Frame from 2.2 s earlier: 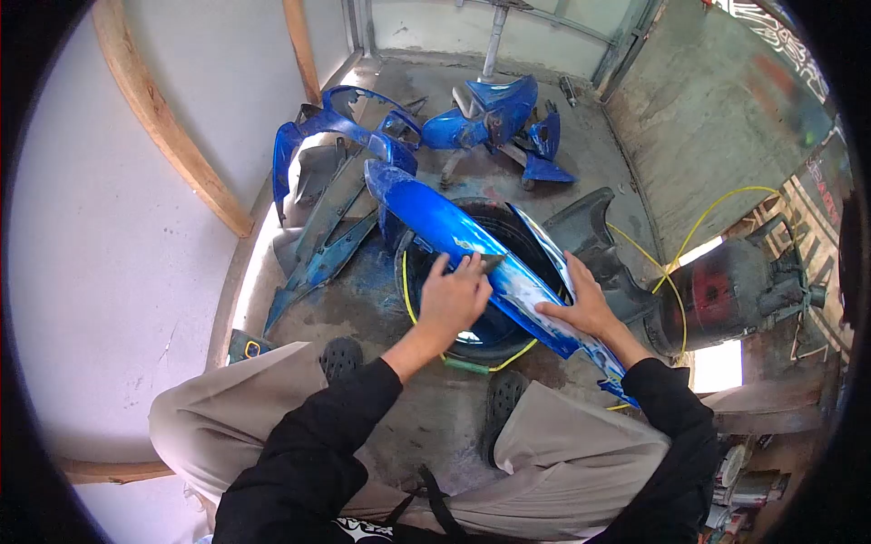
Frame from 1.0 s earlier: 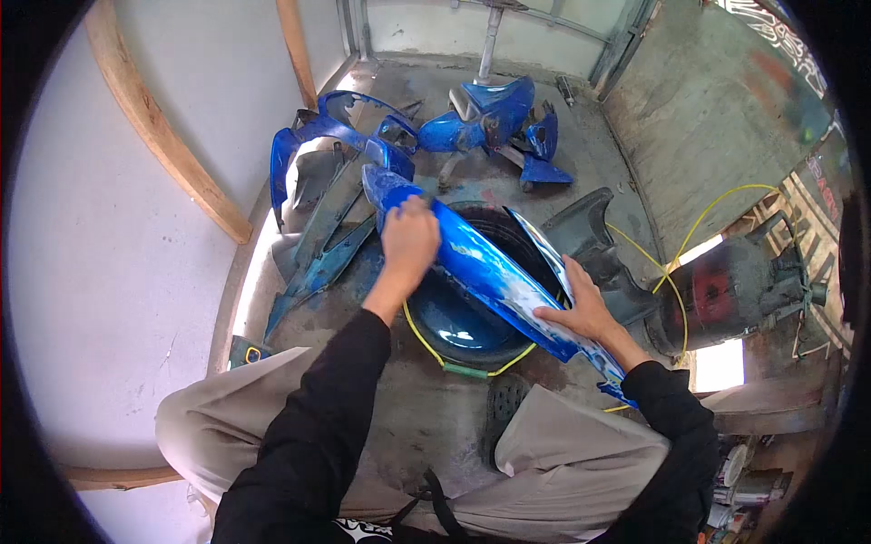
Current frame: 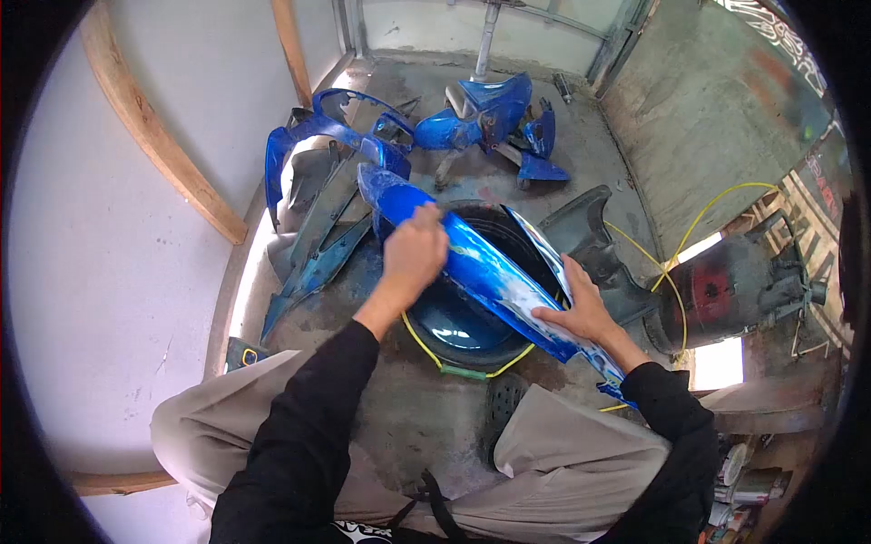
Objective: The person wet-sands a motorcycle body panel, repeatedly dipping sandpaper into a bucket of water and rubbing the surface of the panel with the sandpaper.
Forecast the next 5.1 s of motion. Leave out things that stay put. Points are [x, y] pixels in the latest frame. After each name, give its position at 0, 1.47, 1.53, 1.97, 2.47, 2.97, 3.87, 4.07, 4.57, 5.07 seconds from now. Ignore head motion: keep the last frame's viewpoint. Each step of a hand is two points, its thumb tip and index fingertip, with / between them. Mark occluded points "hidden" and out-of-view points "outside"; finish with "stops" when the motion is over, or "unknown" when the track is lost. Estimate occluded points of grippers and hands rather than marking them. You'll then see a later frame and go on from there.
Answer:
folded piece of sandpaper: [438, 212] [470, 242] [440, 213] [475, 245] [468, 245] [487, 249] [444, 222] [512, 279] [512, 294] [514, 298]
left hand: [437, 228]/[431, 213] [462, 252]/[460, 228] [437, 229]/[432, 209] [463, 259]/[457, 231] [459, 255]/[455, 230] [473, 258]/[467, 234] [442, 237]/[434, 214] [495, 296]/[504, 267] [490, 313]/[504, 281] [494, 313]/[510, 281]

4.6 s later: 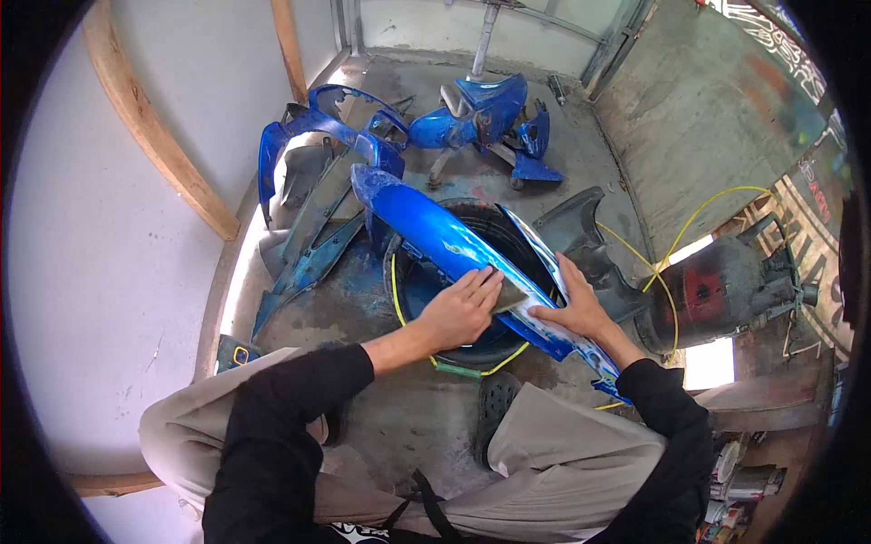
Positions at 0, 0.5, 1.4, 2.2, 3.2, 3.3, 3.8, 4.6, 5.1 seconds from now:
folded piece of sandpaper: [508, 292] [510, 297] [487, 245] [459, 281] hidden hidden [462, 318] [515, 246] [460, 209]
left hand: [486, 311]/[500, 279] [490, 311]/[507, 280] [475, 258]/[481, 235] [459, 278]/[459, 270] [449, 300]/[447, 292] [449, 305]/[447, 297] [447, 315]/[454, 316] [497, 239]/[520, 237] [453, 201]/[471, 187]

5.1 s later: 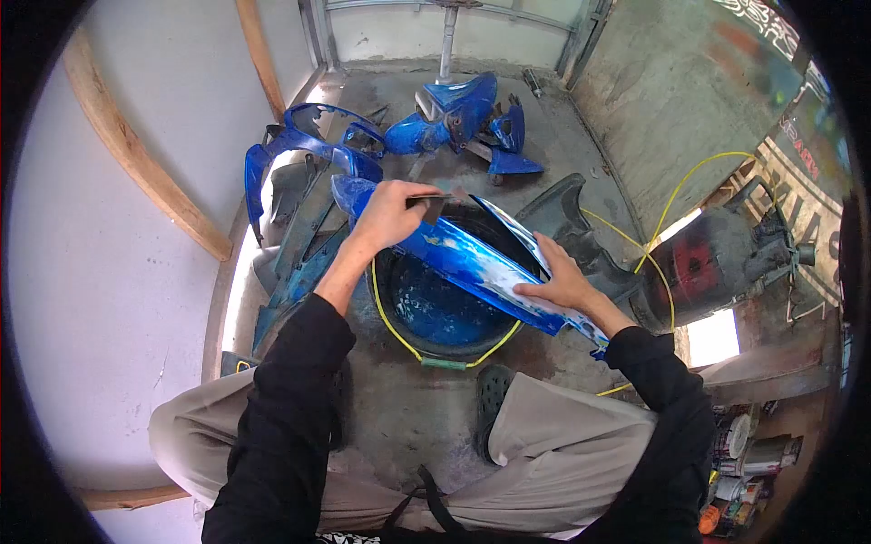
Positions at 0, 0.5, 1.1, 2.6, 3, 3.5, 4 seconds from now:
folded piece of sandpaper: [429, 205] [438, 220] hidden [483, 237] [489, 245] [475, 261] [437, 247]
left hand: [421, 199]/[437, 184] [433, 240]/[430, 209] [442, 250]/[437, 219] [464, 237]/[472, 244] [472, 255]/[477, 251] [460, 258]/[468, 250] [429, 247]/[429, 238]
right hand: [517, 288]/[540, 230] [517, 288]/[539, 229] [517, 288]/[540, 229] [505, 244]/[488, 258] [501, 254]/[494, 256] [507, 261]/[492, 249] [520, 256]/[515, 243]

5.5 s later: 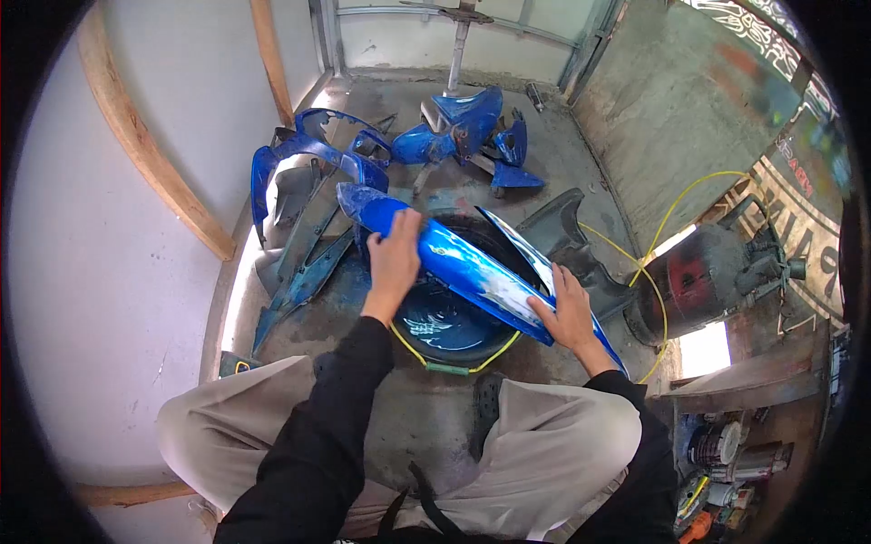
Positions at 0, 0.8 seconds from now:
folded piece of sandpaper: [419, 222] [469, 261]
left hand: [414, 234]/[416, 211] [461, 290]/[468, 259]

